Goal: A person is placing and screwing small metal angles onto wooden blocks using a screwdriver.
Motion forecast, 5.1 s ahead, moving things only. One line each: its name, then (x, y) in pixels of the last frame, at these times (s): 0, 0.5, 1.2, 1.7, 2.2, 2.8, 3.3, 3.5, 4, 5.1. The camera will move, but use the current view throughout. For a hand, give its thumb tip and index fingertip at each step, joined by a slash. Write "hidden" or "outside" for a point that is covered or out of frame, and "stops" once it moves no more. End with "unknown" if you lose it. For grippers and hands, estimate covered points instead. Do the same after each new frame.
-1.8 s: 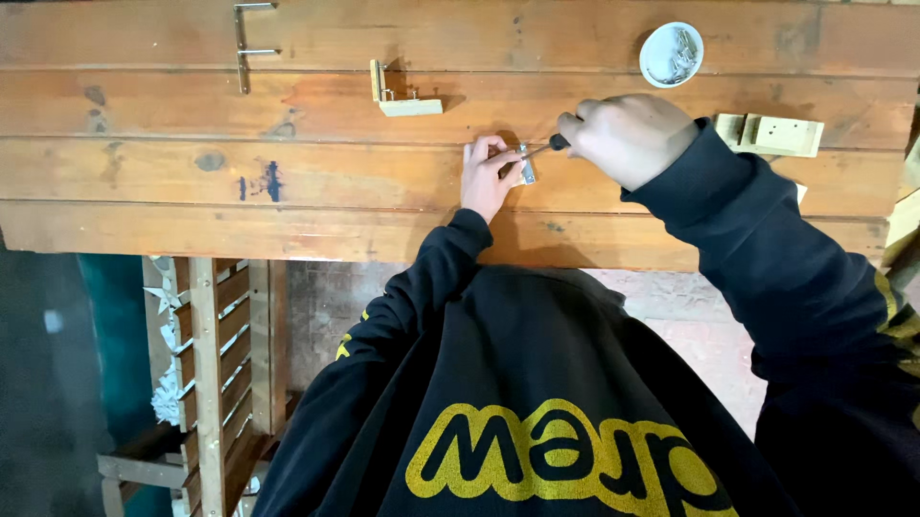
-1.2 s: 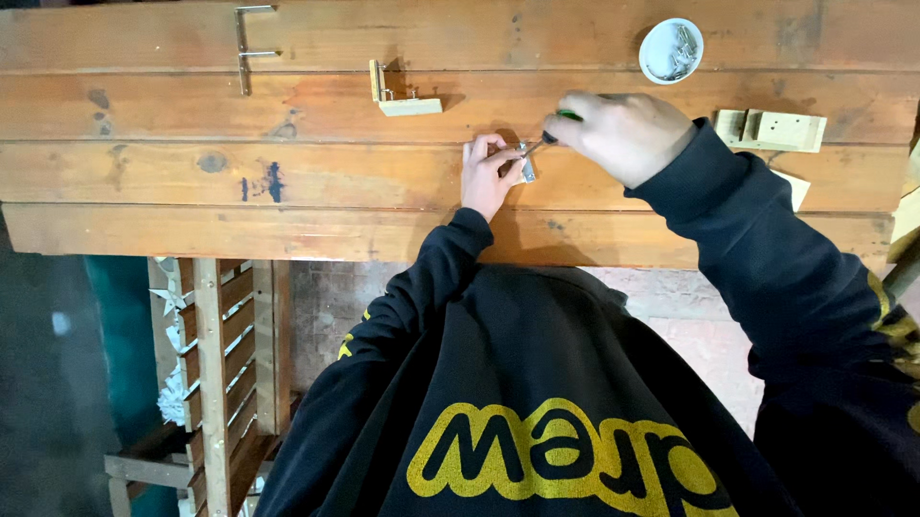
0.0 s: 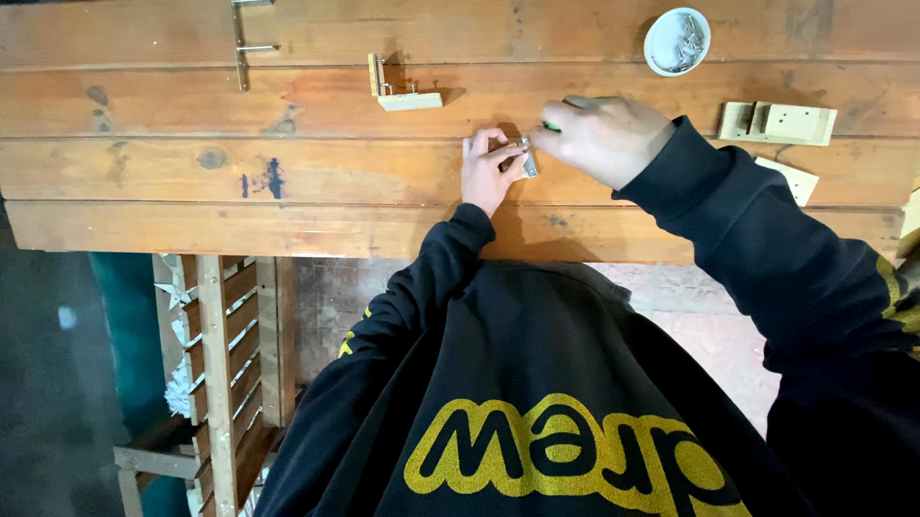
screwdriver with black and green handle: (538, 138) (541, 138) (539, 134) (536, 138) (537, 137) (537, 139) (541, 136) (544, 136) (599, 142) (604, 165)
small wooden block with metal angle: (523, 159) (524, 160) (525, 160) (524, 159) (525, 160) (525, 161) (525, 161) (525, 161) (518, 161) (490, 180)
left hand: (526, 152)/(524, 148) (525, 151)/(524, 148) (526, 151)/(524, 148) (524, 152)/(525, 148) (525, 151)/(524, 146) (526, 152)/(524, 149) (525, 151)/(523, 149) (526, 152)/(524, 147) (519, 152)/(518, 151) (655, 187)/(685, 166)
right hand: (572, 140)/(553, 134) (584, 125)/(545, 118) (548, 143)/(542, 109) (540, 136)/(566, 121) (578, 128)/(563, 124) (555, 135)/(561, 126) (593, 115)/(573, 125) (555, 137)/(569, 122) (615, 148)/(628, 133) (738, 213)/(766, 194)

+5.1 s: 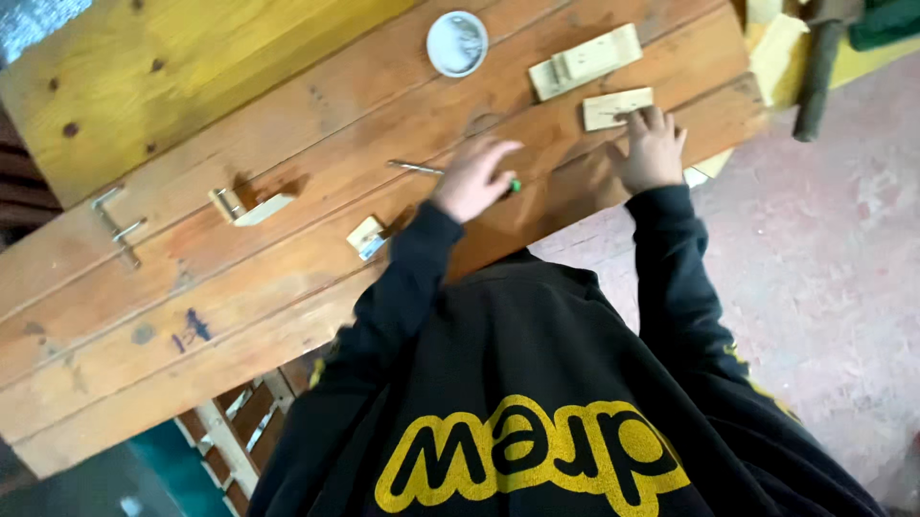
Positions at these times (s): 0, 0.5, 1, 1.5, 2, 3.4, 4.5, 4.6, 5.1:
small wooden block with metal angle: (368, 237) (368, 237) (368, 237) (368, 237) (378, 237) (351, 187) stops
flat wooden plate with drilled holes: (618, 109) (626, 120) (420, 170) (360, 177) (353, 181) stops
left hand: (510, 172)/(522, 143) (585, 135)/(608, 97) (403, 200)/(396, 148) (361, 202)/(340, 160) (386, 252)/(364, 243) (361, 202)/(345, 193) (399, 215)/(375, 186) (400, 213)/(374, 184) (391, 206)/(373, 179)
right hand: (608, 150)/(620, 122) (628, 136)/(633, 94) (447, 179)/(429, 147) (387, 181)/(371, 152) (405, 231)/(406, 228) (384, 178)/(383, 173) (381, 180)/(380, 175) (381, 179)/(381, 174) (418, 119)/(416, 119)

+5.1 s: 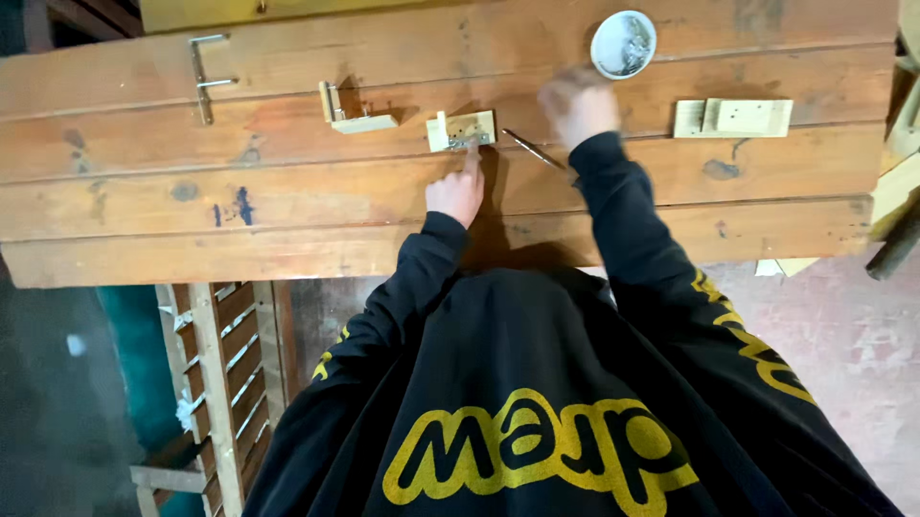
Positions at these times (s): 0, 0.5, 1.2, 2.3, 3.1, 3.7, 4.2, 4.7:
screwdriver with black and green handle: (553, 162) (553, 162) (553, 162) (553, 162) (553, 162) (553, 162) (567, 146) (537, 129)
left hand: (476, 170)/(473, 136) (476, 173)/(472, 137) (476, 174)/(474, 134) (478, 178)/(480, 144) (482, 156)/(481, 138) (490, 140)/(486, 129) stops
right hand: (546, 98)/(544, 97) (640, 60)/(628, 58) (631, 43)/(639, 49) (492, 133)/(491, 131) (490, 134)/(492, 133) (550, 155)/(589, 133) (591, 152)/(594, 135) (567, 123)/(566, 117)

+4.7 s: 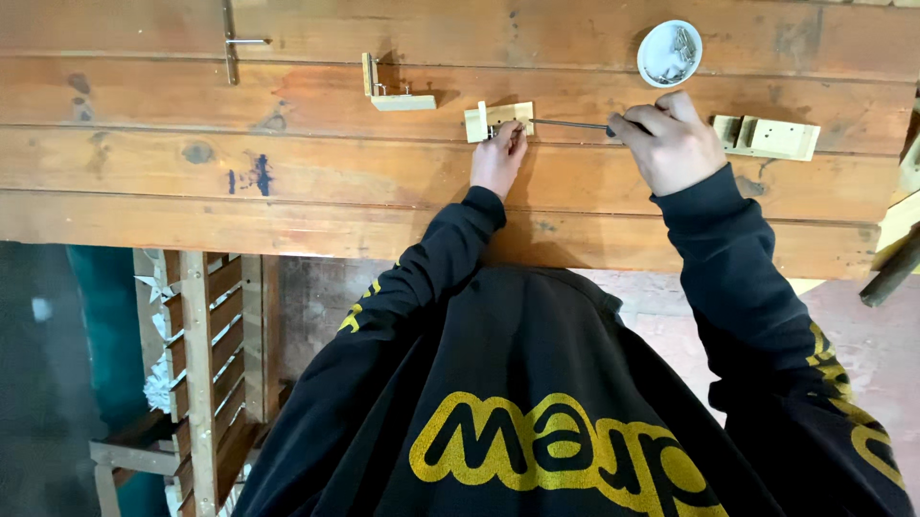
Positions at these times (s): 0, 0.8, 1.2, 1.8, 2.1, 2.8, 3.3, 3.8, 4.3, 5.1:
screwdriver with black and green handle: (597, 126) (555, 120) (536, 111) (545, 108) (545, 116) (544, 114) (552, 111) (548, 113) (537, 119) (544, 107)
right hand: (617, 125)/(617, 119) (585, 109)/(584, 118) (570, 92)/(562, 102) (535, 107)/(545, 76) (601, 101)/(560, 104) (634, 123)/(561, 99) (568, 116)/(581, 88) (562, 115)/(583, 94) (585, 106)/(564, 111) (589, 103)/(556, 103)

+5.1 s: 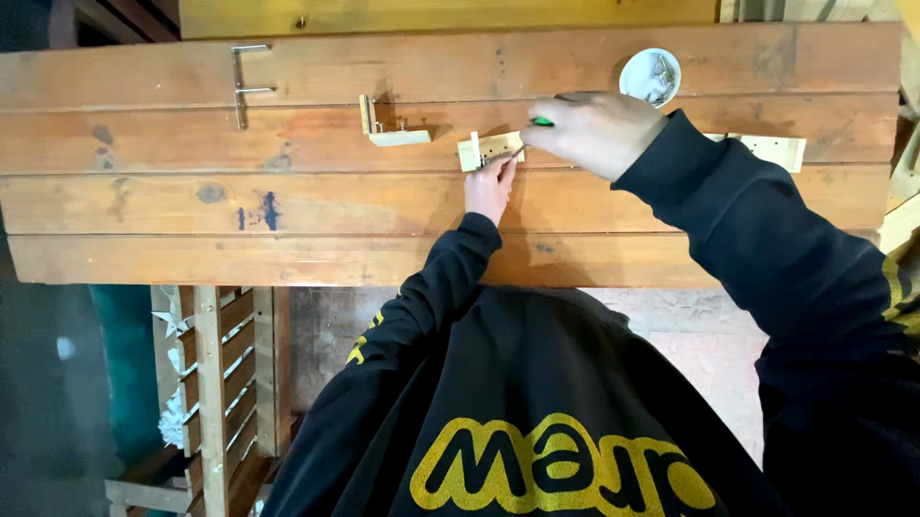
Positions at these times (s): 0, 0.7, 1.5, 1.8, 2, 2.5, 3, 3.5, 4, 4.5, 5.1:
screwdriver with black and green handle: (529, 139) (526, 144) (526, 148) (522, 148) (521, 151) (529, 145) (615, 185) (612, 167) stops
left hand: (513, 162)/(514, 162) (512, 162)/(513, 161) (512, 161)/(513, 164) (512, 161)/(511, 171) (513, 162)/(513, 163) (510, 162)/(513, 164) (511, 176)/(511, 169) (499, 177)/(503, 164) (491, 170)/(473, 145) stops
right hand: (570, 134)/(538, 136) (557, 136)/(540, 138) (545, 140)/(555, 131) (530, 152)/(544, 130) (563, 133)/(549, 139) (534, 149)/(559, 138) (616, 218)/(637, 218) (655, 115)/(653, 116) (673, 104)/(654, 105) (651, 94)/(646, 88) (529, 167)/(529, 158)

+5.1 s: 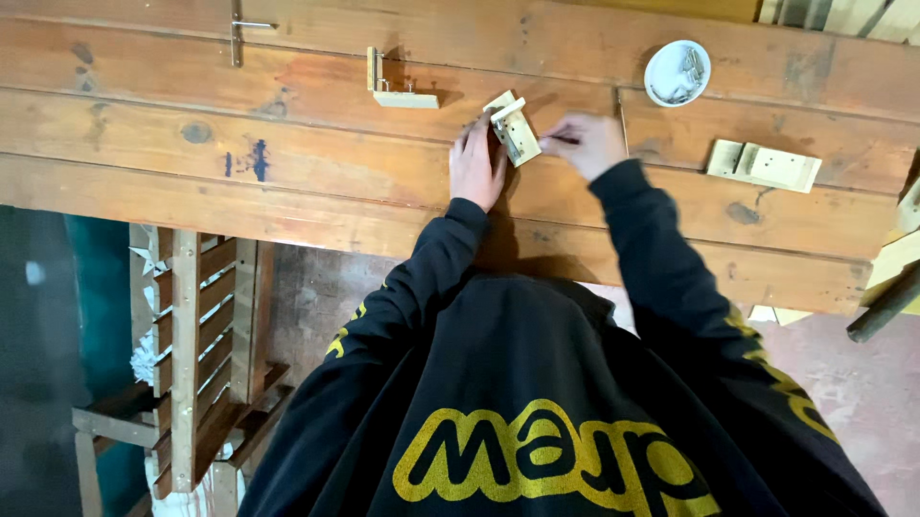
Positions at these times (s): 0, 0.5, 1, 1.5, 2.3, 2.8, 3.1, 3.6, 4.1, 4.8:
screwdriver with black and green handle: (624, 144) (624, 144) (624, 144) (624, 144) (626, 159) (586, 146) (573, 137) (573, 136) (574, 136) (554, 135)
small metal screw: (539, 139) (516, 131) (508, 136) stops
left hand: (504, 145)/(489, 109) (503, 147)/(488, 113) (503, 148)/(490, 110) (507, 147)/(499, 137) (506, 139)/(506, 136) stops
right hand: (542, 143)/(543, 133) (520, 130)/(522, 123) (508, 135)/(511, 129) (512, 133)/(514, 131) (610, 194)/(644, 186) (605, 154)/(609, 146) (591, 142)/(597, 135) (588, 144)/(596, 131) (588, 140)/(597, 131) (562, 138)/(585, 133)

